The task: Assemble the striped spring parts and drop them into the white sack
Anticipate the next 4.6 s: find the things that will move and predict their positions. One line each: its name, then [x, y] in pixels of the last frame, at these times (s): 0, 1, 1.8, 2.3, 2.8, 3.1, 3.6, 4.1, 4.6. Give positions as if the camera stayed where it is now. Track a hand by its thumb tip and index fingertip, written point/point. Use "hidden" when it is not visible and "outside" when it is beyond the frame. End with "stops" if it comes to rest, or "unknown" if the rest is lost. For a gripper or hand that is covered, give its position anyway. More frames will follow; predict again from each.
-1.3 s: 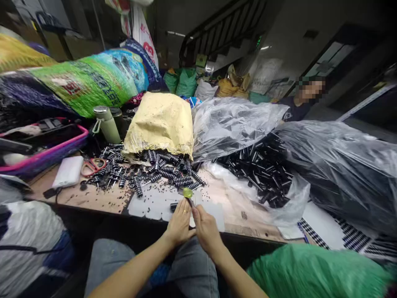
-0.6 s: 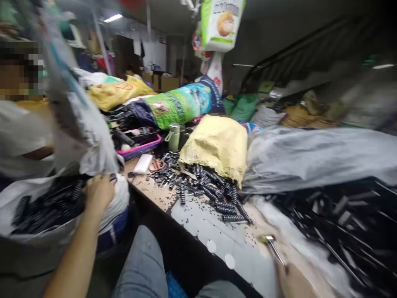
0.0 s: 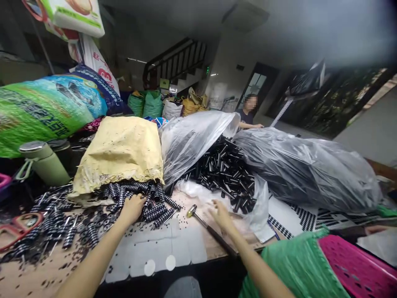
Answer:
striped spring part: hidden [126, 220] [114, 246] [113, 249] [92, 249] [90, 245] [127, 237] [135, 238] [151, 228]
left hand: [141, 199]/[145, 199] [129, 229]/[135, 221] [118, 245]/[123, 234] [117, 247]/[122, 237] [100, 242]/[102, 241] [97, 241]/[99, 239] [133, 237]/[135, 226] [140, 238]/[143, 227] [156, 226]/[157, 223]
right hand: [211, 202]/[212, 196] [138, 215]/[141, 214] [126, 234]/[123, 229] [124, 237]/[121, 234] [103, 225]/[104, 226] [100, 225]/[105, 216] [137, 233]/[133, 226] [144, 231]/[145, 225] [173, 216]/[173, 199]

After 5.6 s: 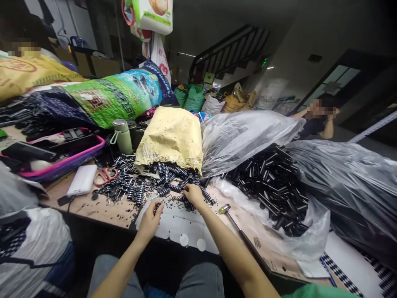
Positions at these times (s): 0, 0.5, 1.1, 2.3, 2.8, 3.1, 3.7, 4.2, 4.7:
striped spring part: [156, 208] [164, 211] [160, 209] [171, 205] [178, 207] [178, 208] [187, 227] [190, 231] [187, 228]
left hand: [163, 206]/[164, 205] [168, 210]/[169, 201] [164, 205]/[166, 200] [181, 205]/[180, 201] [183, 208]/[184, 201] [182, 210]/[182, 199] [180, 208]/[182, 204] [196, 247]/[200, 229] [195, 233]/[197, 221]
right hand: [185, 191]/[183, 192] [171, 202]/[171, 202] [185, 187]/[183, 186] [237, 172]/[234, 171] [187, 205]/[185, 202] [190, 206]/[186, 202] [199, 197]/[199, 190] [202, 209]/[201, 204] [196, 244]/[194, 248]

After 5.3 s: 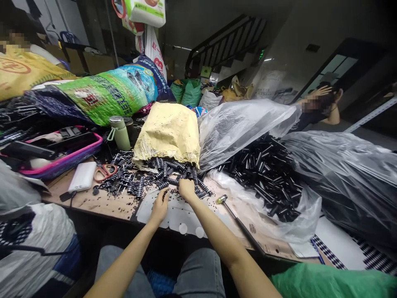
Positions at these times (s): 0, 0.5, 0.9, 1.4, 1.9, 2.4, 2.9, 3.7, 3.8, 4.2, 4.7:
small hammer with black handle: [237, 219] [237, 219] [237, 219] [237, 219] [237, 219] [237, 219] [237, 219] [237, 219] [237, 219] [230, 218] [224, 219]
striped spring part: [165, 195] [162, 198] [165, 199] [172, 205] [169, 199] [183, 200] [176, 209] [186, 206] [188, 210] [184, 211] [184, 211]
black plastic sleeve: hidden hidden hidden hidden [206, 174] [192, 203] [181, 209] [189, 208] stops
left hand: [169, 194]/[171, 188] [166, 197]/[168, 193] [169, 200]/[170, 194] [175, 203]/[176, 196] [173, 197]/[173, 192] [191, 197]/[186, 197] [179, 192]/[181, 190] [188, 206]/[189, 199] [189, 214]/[191, 202] [178, 214]/[187, 208] [178, 215]/[187, 208]
right hand: [181, 185]/[181, 186] [180, 189]/[177, 188] [173, 195]/[172, 194] [178, 201]/[174, 198] [204, 173]/[206, 169] [189, 211]/[195, 194] [177, 231]/[184, 191] [181, 223]/[188, 196] [186, 222]/[192, 199] [230, 221]/[232, 221] [225, 223]/[223, 227]

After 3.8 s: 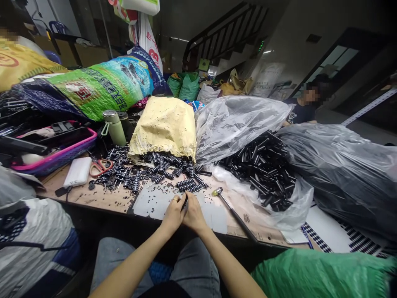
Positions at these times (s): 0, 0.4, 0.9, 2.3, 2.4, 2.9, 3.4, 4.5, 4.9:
small hammer with black handle: [233, 212] [224, 208] [217, 209] [220, 203] [220, 202] [229, 196] stops
striped spring part: hidden hidden hidden hidden hidden hidden [168, 192] [173, 200] [177, 207]
black plastic sleeve: hidden hidden hidden hidden hidden hidden [205, 172] [188, 205] [181, 207]
left hand: [185, 206]/[187, 195] [175, 207]/[183, 201] [174, 207]/[183, 201] [78, 185]/[69, 178] [125, 171]/[122, 166] [152, 159]/[150, 160] [165, 197]/[167, 186] [177, 185]/[179, 182] [183, 189]/[186, 190]
right hand: [182, 214]/[188, 192] [225, 212]/[227, 212] [220, 214]/[218, 218] unknown

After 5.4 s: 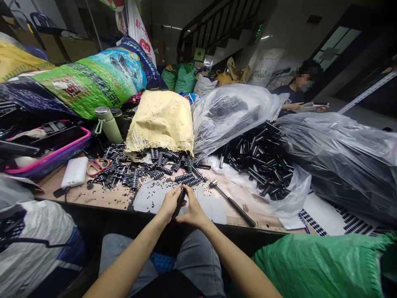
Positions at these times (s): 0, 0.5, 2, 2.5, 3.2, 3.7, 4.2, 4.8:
small hammer with black handle: [231, 201] [220, 196] [235, 194] stops
striped spring part: [178, 203] [184, 198] hidden hidden hidden hidden hidden hidden
black plastic sleeve: [180, 202] [188, 198] [103, 291] hidden hidden hidden hidden hidden
bunch of striped spring parts: hidden hidden hidden hidden hidden [167, 139] [166, 156] [178, 166]
left hand: [183, 191]/[185, 189] [179, 202]/[188, 195] outside/[101, 296] unknown
right hand: [178, 217]/[183, 186] [222, 200]/[222, 201] [185, 176]/[184, 176] [185, 186]/[184, 187] [193, 190]/[191, 191] [171, 141]/[170, 137] [166, 148]/[163, 146] [222, 169]/[220, 169]

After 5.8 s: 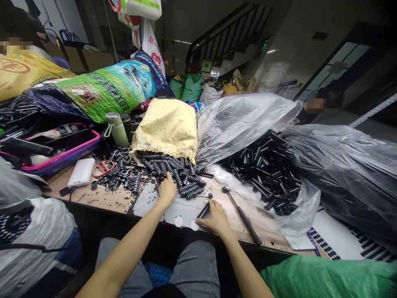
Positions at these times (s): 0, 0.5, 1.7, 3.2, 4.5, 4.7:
small hammer with black handle: [239, 210] [239, 210] [239, 210] [207, 223] [230, 203] [221, 198]
black plastic sleeve: [203, 212] [212, 216] [186, 214] [191, 206] hidden hidden
striped spring part: hidden [173, 202] [183, 213] [186, 207] hidden hidden
left hand: [174, 184]/[167, 174] [170, 209]/[171, 201] [189, 198]/[192, 199] [181, 212]/[190, 205] [160, 168]/[163, 169] [163, 171]/[168, 171]
right hand: [199, 222]/[208, 201] [209, 231]/[215, 203] [181, 236]/[190, 196] [214, 226]/[213, 233] [230, 204]/[232, 202] [220, 186]/[218, 185]

